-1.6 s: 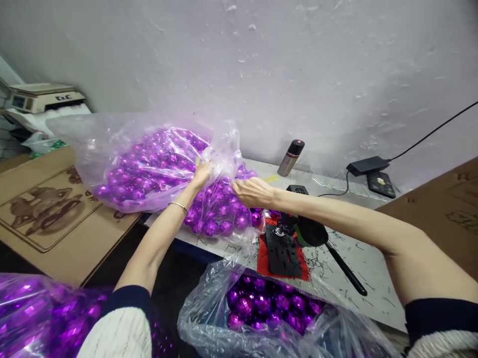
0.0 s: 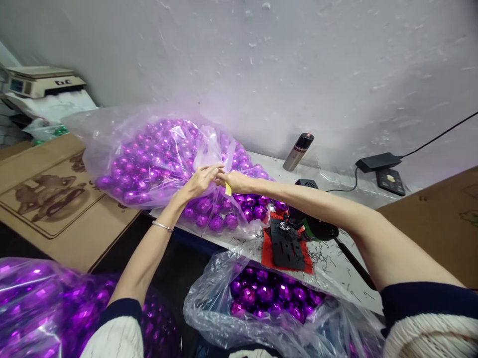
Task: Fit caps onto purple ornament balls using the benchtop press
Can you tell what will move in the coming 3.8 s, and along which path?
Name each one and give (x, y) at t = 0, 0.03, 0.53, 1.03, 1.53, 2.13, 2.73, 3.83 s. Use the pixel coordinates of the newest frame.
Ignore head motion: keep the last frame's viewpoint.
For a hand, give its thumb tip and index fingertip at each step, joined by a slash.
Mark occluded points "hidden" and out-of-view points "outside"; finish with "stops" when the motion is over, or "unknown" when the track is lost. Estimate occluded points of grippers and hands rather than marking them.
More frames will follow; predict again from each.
yellow tie ribbon: (226, 185) (228, 184) (241, 177) (237, 173) (232, 170) (225, 174) (232, 177) (218, 174)
left hand: (217, 170)/(225, 170) (218, 171)/(225, 172) (209, 176)/(208, 184) (227, 174)/(231, 162) (232, 178)/(235, 180) (230, 173)/(230, 173) (221, 174)/(226, 170) (200, 181)/(201, 182)
right hand: (216, 184)/(216, 184) (218, 184)/(218, 184) (246, 180)/(247, 181) unknown

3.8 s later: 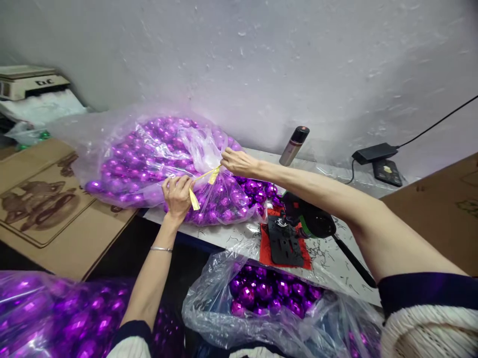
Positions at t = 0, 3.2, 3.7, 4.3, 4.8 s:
yellow tie ribbon: (212, 173) (228, 194) stops
purple ornament ball: hidden hidden (317, 267) (291, 283) (276, 236)
left hand: (193, 182)/(194, 183) (255, 255)/(261, 253) (267, 260)/(262, 265) (300, 301)/(288, 267) (283, 238)/(270, 227)

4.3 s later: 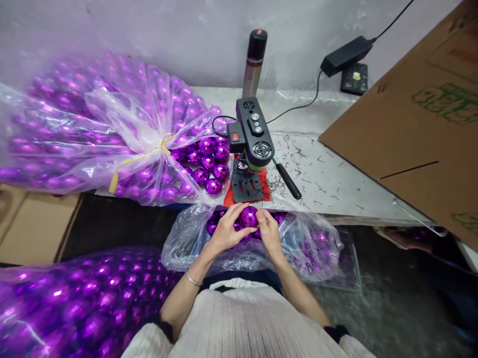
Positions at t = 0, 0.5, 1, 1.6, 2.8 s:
black press lever handle: (288, 181) (288, 181) (288, 181) (288, 181) (277, 191)
purple ornament ball: (249, 216) (237, 180) (242, 176) (247, 180) (249, 182)
left hand: (254, 227)/(247, 204) (242, 181)/(233, 173) (246, 181)/(236, 171) (248, 188)/(241, 173) (250, 190)/(245, 173)
right hand: (257, 210)/(249, 210) (255, 225)/(249, 223) (258, 227)/(252, 224) (268, 218)/(263, 213) (277, 194)/(268, 200)

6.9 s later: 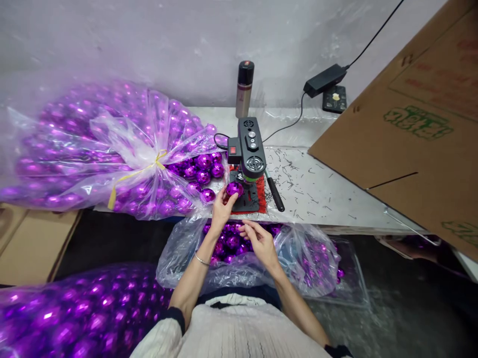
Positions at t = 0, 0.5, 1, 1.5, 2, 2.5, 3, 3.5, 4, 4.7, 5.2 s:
black press lever handle: (276, 195) (276, 195) (272, 204) (266, 209) (279, 204) (278, 204) (282, 198) (278, 200) (277, 206) (272, 211) (269, 208)
purple ornament ball: (235, 190) (245, 190) (246, 191) (247, 193) (244, 212) hidden hidden hidden hidden hidden hidden
purple ornament ball: (208, 196) (208, 196) (208, 196) (208, 196) (208, 196) (212, 191) (232, 193) (242, 189) (246, 192) stops
left hand: (237, 193)/(230, 185) (249, 198)/(240, 183) (250, 199)/(242, 183) (250, 200)/(243, 184) (240, 220)/(235, 202) (218, 195)/(209, 182) (233, 193)/(227, 187) (248, 198)/(238, 184) (250, 201)/(242, 184) stops

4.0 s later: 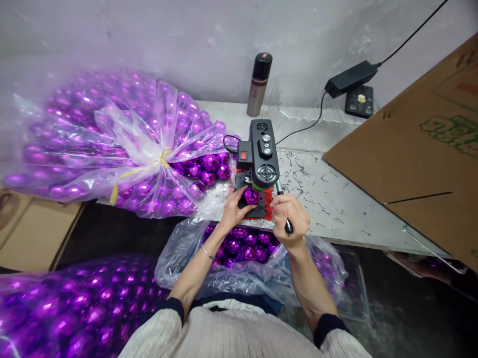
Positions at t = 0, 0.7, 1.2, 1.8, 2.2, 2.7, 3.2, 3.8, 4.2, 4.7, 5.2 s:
purple ornament ball: (252, 196) (253, 196) (252, 194) (247, 223) hidden hidden hidden hidden hidden hidden hidden
purple ornament ball: hidden hidden hidden hidden (210, 173) (231, 188) (249, 193) (248, 191) (245, 190) (252, 194) (252, 195)
left hand: (256, 205)/(248, 186) (256, 204)/(248, 188) (256, 203)/(249, 186) (242, 218)/(234, 196) (218, 176)/(209, 169) (227, 186)/(225, 182) (256, 201)/(245, 185) (251, 198)/(245, 183) (248, 195)/(242, 182) (257, 202)/(250, 185) (256, 204)/(249, 186)
right hand: (276, 206)/(270, 217) (273, 215)/(266, 218) (271, 216)/(264, 218) (279, 203)/(272, 217) (277, 205)/(269, 217) (280, 200)/(271, 212) (279, 199)/(273, 211) (277, 201)/(272, 213) (277, 201)/(271, 212) (277, 202)/(271, 213) (273, 212)/(266, 218)

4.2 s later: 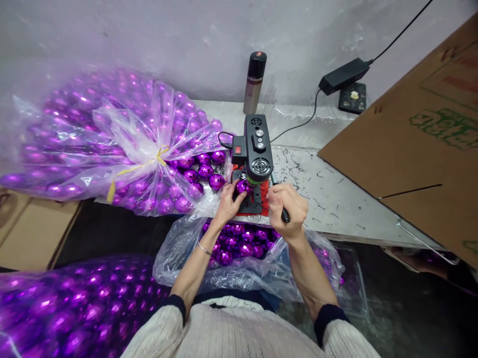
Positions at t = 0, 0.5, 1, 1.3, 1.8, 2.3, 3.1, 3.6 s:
purple ornament ball: (217, 182) (217, 182) (217, 182) (217, 182) (217, 182) (215, 183) (240, 188) (248, 192)
left hand: (245, 191)/(239, 179) (254, 199)/(247, 182) (253, 201)/(246, 183) (253, 201)/(246, 184) (253, 199)/(246, 183) (226, 193)/(218, 180) (244, 190)/(237, 179) (252, 200)/(246, 185)
right hand: (271, 194)/(266, 205) (271, 196)/(265, 206) (268, 206)/(262, 212) (268, 208)/(261, 212) (269, 204)/(262, 212) (271, 199)/(265, 212) (277, 185)/(271, 203) (276, 191)/(268, 205)

